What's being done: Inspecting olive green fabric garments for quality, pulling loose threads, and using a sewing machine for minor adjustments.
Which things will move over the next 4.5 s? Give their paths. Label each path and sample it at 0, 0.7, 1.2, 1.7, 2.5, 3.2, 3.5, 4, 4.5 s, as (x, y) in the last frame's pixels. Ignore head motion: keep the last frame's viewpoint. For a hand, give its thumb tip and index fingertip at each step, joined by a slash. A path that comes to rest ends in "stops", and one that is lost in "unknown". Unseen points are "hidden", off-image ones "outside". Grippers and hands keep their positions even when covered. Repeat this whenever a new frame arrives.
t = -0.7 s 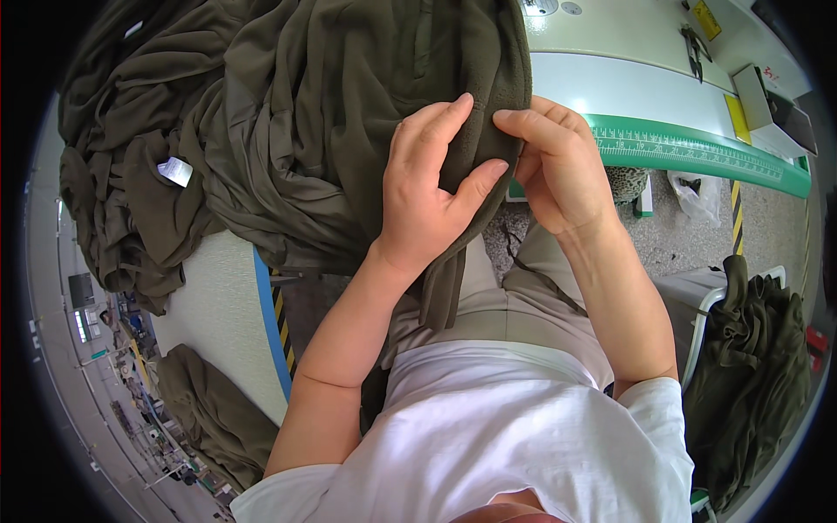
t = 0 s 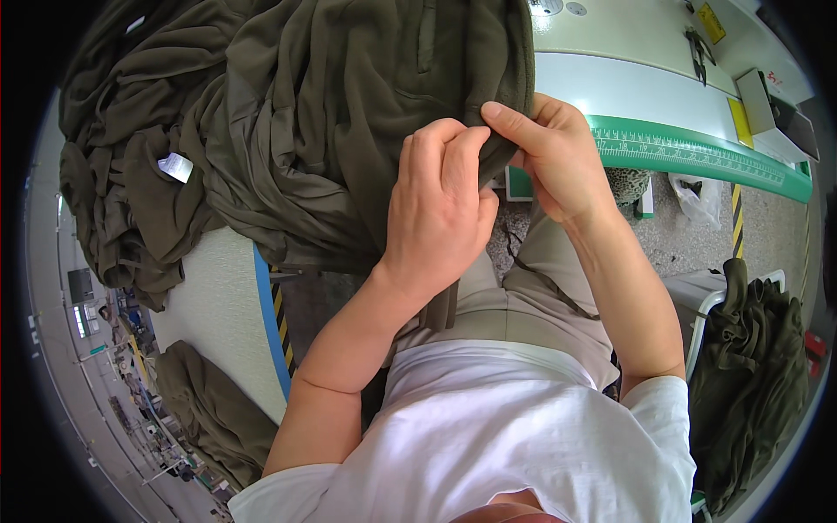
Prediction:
left hand: (475, 183)/(481, 124) (485, 122)/(471, 114) (476, 94)/(474, 113) (473, 94)/(470, 106) (469, 113)/(465, 96) (501, 157)/(487, 123) (506, 175)/(490, 118) (498, 176)/(482, 133) (490, 186)/(500, 139)

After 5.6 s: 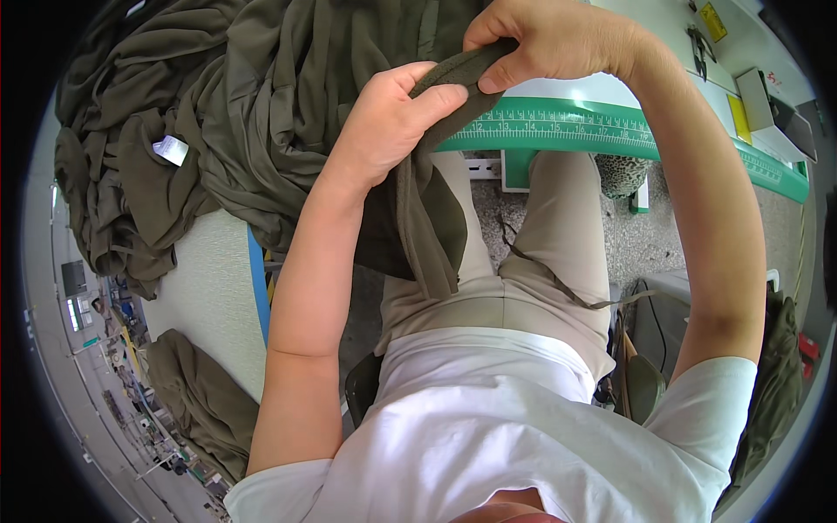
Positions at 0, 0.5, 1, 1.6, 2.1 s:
olive green fleece garment: (333, 102) (337, 104) (360, 113) (364, 111) (367, 112)
left hand: (460, 88)/(472, 88) (456, 97)/(460, 80) (479, 148)/(494, 117) (502, 188)/(515, 142) (495, 162)/(489, 139)
right hand: (493, 98)/(483, 81) (478, 91)/(475, 70) (509, 111)/(490, 110) (494, 110)/(485, 101) (498, 120)/(490, 103)

